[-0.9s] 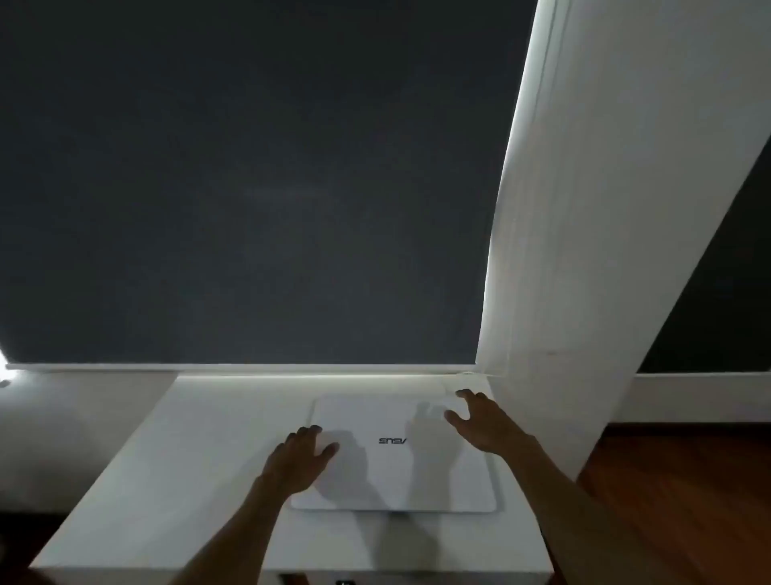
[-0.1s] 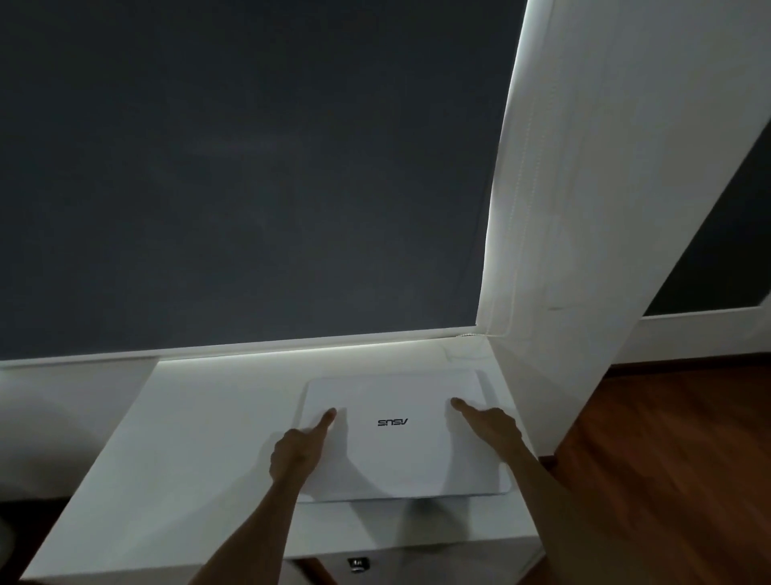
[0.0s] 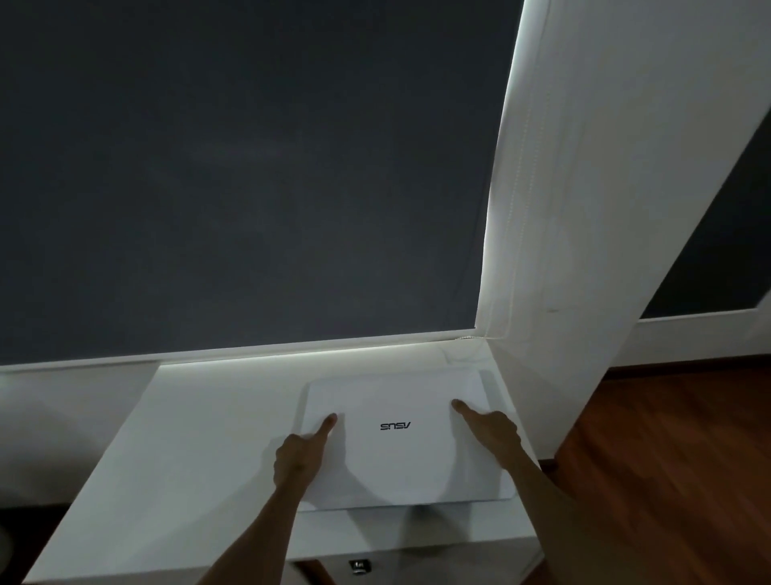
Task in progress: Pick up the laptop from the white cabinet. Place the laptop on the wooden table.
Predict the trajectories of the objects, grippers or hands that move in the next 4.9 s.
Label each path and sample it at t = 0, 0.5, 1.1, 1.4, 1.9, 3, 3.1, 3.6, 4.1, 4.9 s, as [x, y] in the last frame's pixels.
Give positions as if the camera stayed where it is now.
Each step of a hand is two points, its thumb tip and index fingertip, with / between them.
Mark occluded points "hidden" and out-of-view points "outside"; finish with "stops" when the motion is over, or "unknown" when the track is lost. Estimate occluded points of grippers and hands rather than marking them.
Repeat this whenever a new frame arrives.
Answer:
white ASUS laptop: [400, 437] [418, 373] [673, 432] outside outside hidden hidden outside outside outside
left hand: [333, 415]/[306, 448] [333, 336]/[320, 349] [564, 343]/[531, 354] outside outside outside outside outside outside outside
right hand: [456, 400]/[485, 426] [498, 333]/[514, 354] outside outside unknown

